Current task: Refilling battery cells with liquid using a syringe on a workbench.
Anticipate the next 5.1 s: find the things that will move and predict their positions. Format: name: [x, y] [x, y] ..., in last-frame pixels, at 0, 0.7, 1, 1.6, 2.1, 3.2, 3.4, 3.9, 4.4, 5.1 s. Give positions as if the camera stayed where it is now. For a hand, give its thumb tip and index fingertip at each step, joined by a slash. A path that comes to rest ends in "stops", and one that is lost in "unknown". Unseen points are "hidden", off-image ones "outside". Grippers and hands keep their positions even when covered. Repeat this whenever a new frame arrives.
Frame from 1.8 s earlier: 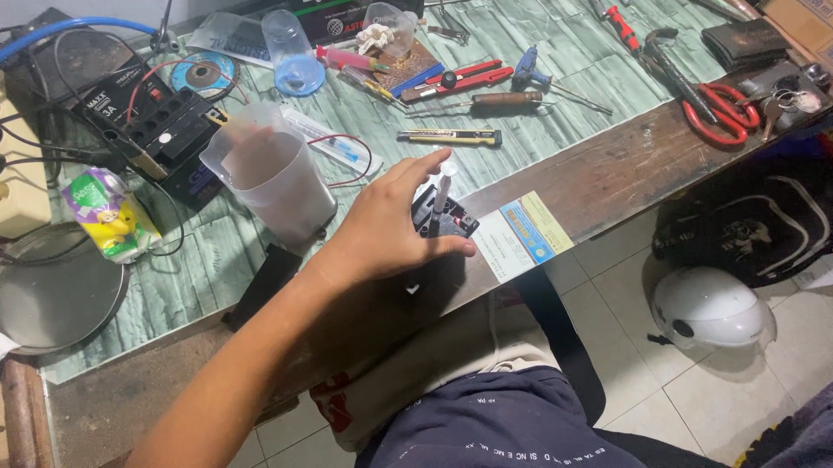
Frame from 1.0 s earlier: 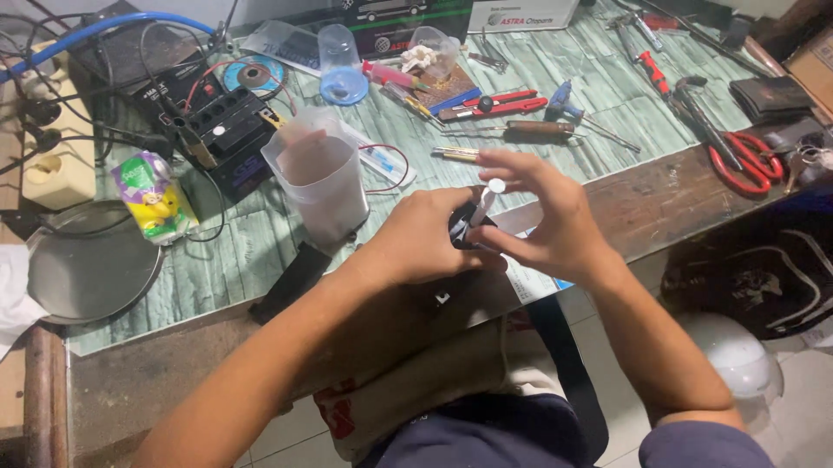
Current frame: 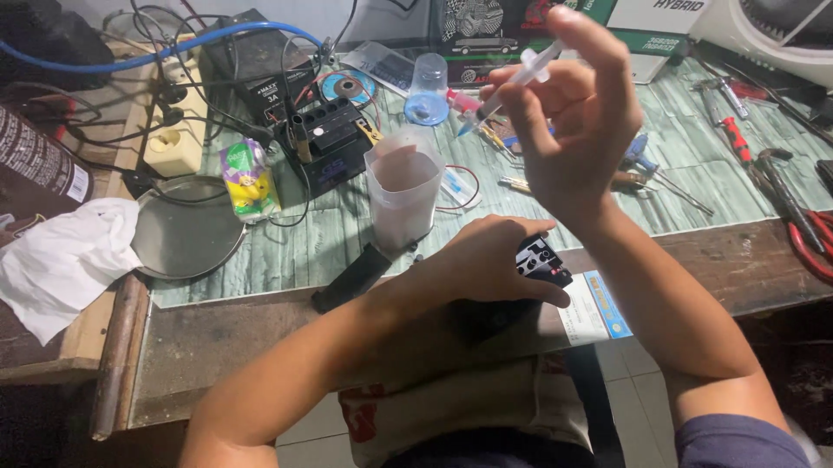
black motorcycle battery: [538, 268] [544, 266] [545, 266] [542, 270] [547, 272] [541, 259] [537, 264] [534, 269] [527, 276] [507, 260]
syringe with blue needle hub: [514, 82] [481, 114] [483, 116] [553, 77] [603, 104] [490, 199] stops
crumpled white tissue: [504, 82] [504, 82] [504, 82] [504, 82] [504, 82] [504, 82] [504, 82] [487, 94] [525, 150] [594, 253]
left hand: [560, 308]/[551, 229] [569, 305]/[558, 264] [567, 304]/[566, 255] [565, 310]/[557, 234] [573, 307]/[558, 226] [560, 256]/[552, 238] [546, 247]/[544, 241] [529, 248]/[538, 245] [528, 252]/[535, 250] [492, 266]/[503, 249]
right hand: [507, 83]/[559, 25] [478, 107]/[503, 63] [475, 110]/[497, 69] [575, 62]/[623, 24] [615, 90]/[635, 88] [515, 179]/[520, 170] [514, 177]/[518, 165] [498, 101]/[490, 87] [489, 99]/[485, 88] [592, 255]/[589, 251]

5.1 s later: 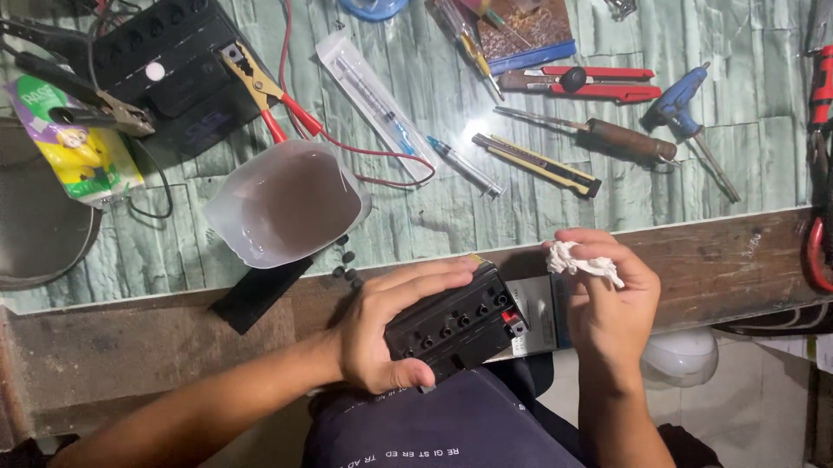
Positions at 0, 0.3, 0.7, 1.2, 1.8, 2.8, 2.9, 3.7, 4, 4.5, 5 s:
black motorcycle battery: [456, 325] [456, 325] [446, 329] [443, 332] [443, 334] [448, 333] [446, 332] [441, 326] [431, 332] [446, 333] [456, 329]
crumpled white tissue: [581, 263] [558, 305] [492, 307] [491, 310] [489, 316] [472, 334] [475, 335] [470, 335] [472, 333] [475, 331] [552, 309]
left hand: [426, 373]/[462, 271] [434, 389]/[463, 276] [439, 399]/[459, 287] [438, 400]/[460, 289] [437, 399]/[456, 290] [440, 393]/[461, 286] [439, 394]/[460, 287] [438, 392]/[459, 284] [440, 390]/[459, 283] [438, 396]/[461, 285] [437, 396]/[461, 285]
right hand: [578, 259]/[576, 253] [559, 310]/[556, 291] [507, 327]/[490, 305] [537, 339]/[487, 306] [543, 347]/[502, 310] [494, 355]/[482, 317] [502, 361]/[480, 319] [516, 361]/[477, 327] [496, 361]/[480, 332] [516, 358]/[512, 338] [574, 322]/[585, 307]

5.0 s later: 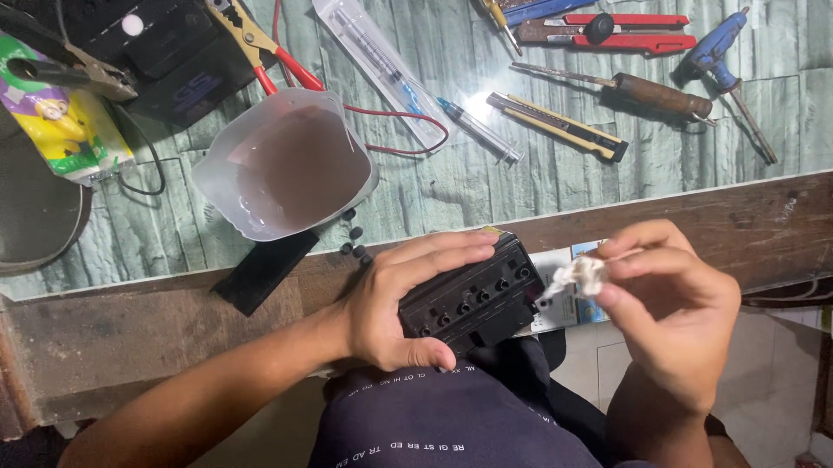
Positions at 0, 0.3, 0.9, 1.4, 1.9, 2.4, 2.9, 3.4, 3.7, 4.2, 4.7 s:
black motorcycle battery: [471, 299] [467, 298] [445, 301] [429, 319] [483, 296] [476, 294] [476, 288] [466, 285] [483, 298] [480, 284] [487, 282]
crumpled white tissue: [575, 277] [481, 307] hidden hidden [647, 295] [532, 324] [464, 319] [476, 315] [672, 191] outside hidden
left hand: [451, 371]/[477, 251] [454, 372]/[478, 251] [454, 373]/[479, 253] [461, 376]/[486, 255] [460, 378]/[486, 254] [461, 380]/[486, 255] [457, 387]/[487, 256] [464, 388]/[498, 251] [473, 389]/[505, 248] [476, 374]/[503, 234] [477, 371]/[509, 232]
right hand: [601, 292]/[615, 276] [502, 331]/[507, 317] [516, 358]/[478, 315] [480, 340]/[458, 307] [634, 308]/[633, 263] [553, 333]/[559, 315] [475, 355]/[465, 322] [490, 356]/[483, 325] [646, 207]/[664, 194] outside outside

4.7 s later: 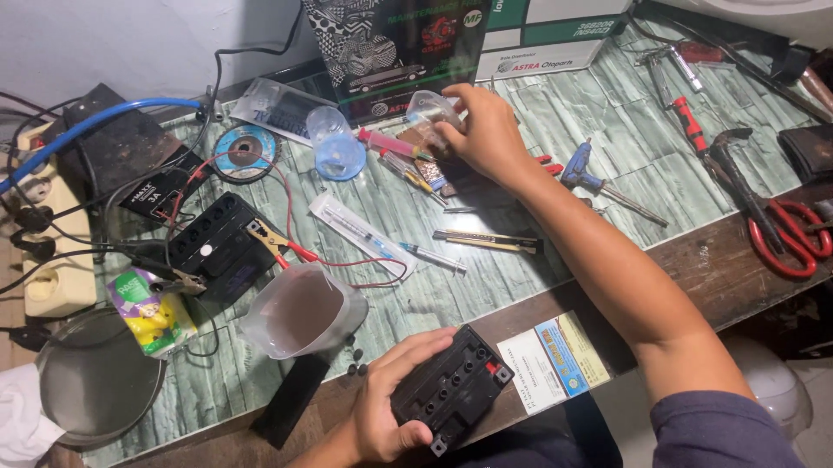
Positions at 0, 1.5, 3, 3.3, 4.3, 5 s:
black motorcycle battery: [452, 387] [455, 408] [455, 408] [455, 408] [457, 403] [454, 412]
small clear plastic cup: [433, 117] [394, 158] [394, 158] [394, 158] hidden hidden
left hand: [425, 436]/[446, 338] outside outside outside outside/[458, 421] outside/[456, 423]
right hand: [442, 129]/[446, 98] [365, 395]/[357, 383] [385, 323]/[377, 318] [441, 295]/[441, 287] [483, 388]/[477, 371] [477, 372]/[468, 365]

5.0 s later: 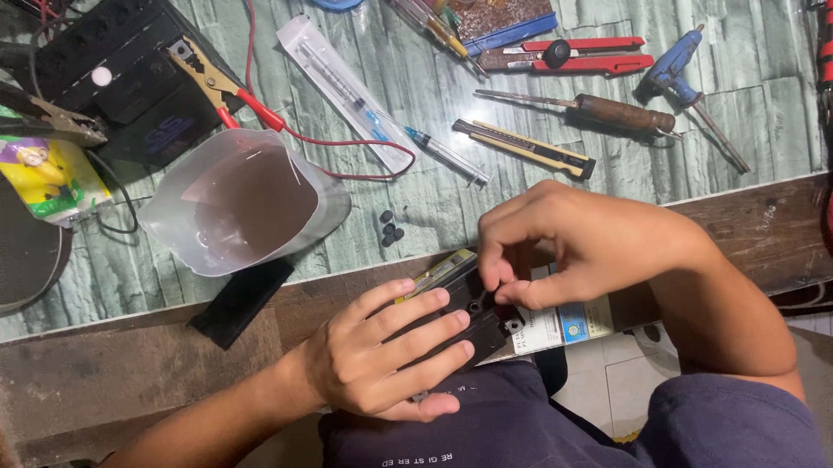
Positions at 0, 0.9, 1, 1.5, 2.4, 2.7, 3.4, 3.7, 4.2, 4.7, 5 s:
black motorcycle battery: [456, 322] [461, 315] [459, 314] [460, 327] [458, 333] [448, 329] [447, 329] [449, 331] [449, 331] [455, 337] [451, 367]
small black rubber cap: [491, 298] [498, 306] [498, 306] [498, 306] [498, 306] [498, 306] [498, 306] [498, 306] [498, 306] [513, 315] [523, 355]
small black rubber cap: [398, 234] [398, 234] [398, 234] [397, 240] [452, 221] [474, 214] [469, 218] stops
left hand: [458, 400]/[463, 347] [465, 404]/[465, 363] [466, 399]/[465, 358] [445, 390]/[449, 369] [447, 384]/[446, 352] [449, 381]/[452, 320] [451, 375]/[425, 316] [448, 376]/[430, 325] [442, 378]/[435, 321] [429, 365]/[408, 286] [428, 379]/[404, 311]
right hand: [504, 299]/[493, 287] [452, 197]/[468, 182] [438, 214]/[444, 198] [411, 249]/[406, 225] [512, 305]/[501, 295] [485, 221]/[479, 201] [483, 240]/[477, 218] [482, 240]/[476, 219] [480, 235]/[485, 213] [484, 353]/[479, 268] [490, 375]/[491, 292]

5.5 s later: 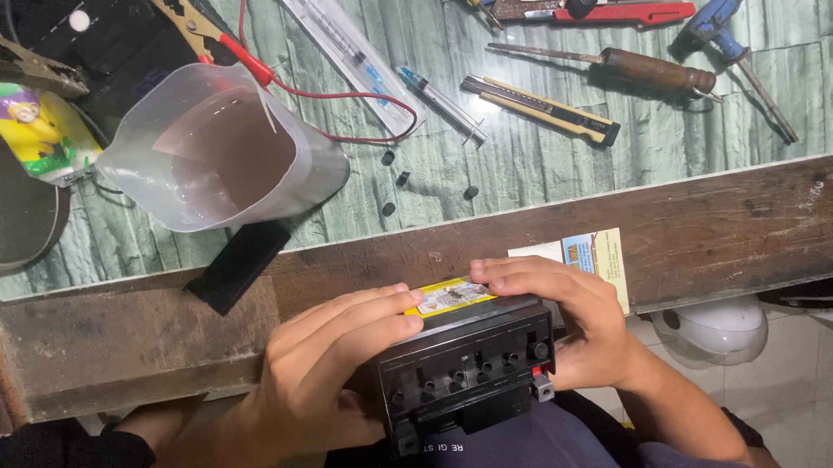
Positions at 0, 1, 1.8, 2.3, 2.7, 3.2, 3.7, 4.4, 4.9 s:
black motorcycle battery: [465, 364] [460, 355] [575, 150] outside outside outside outside outside outside
translucent plastic measuring jug: [223, 148] [223, 148] [223, 148] [244, 143] [229, 144] [246, 137] [241, 137] [224, 148] [223, 141]
left hand: [426, 371]/[409, 312] [428, 414]/[392, 299] [302, 260]/[51, 116] [297, 209]/[178, 106] [292, 220]/[165, 101] [302, 214]/[180, 96] [305, 208]/[171, 106] [290, 214]/[156, 113] [289, 211]/[160, 104]
right hand: [492, 368]/[499, 283] [503, 400]/[527, 333] unknown

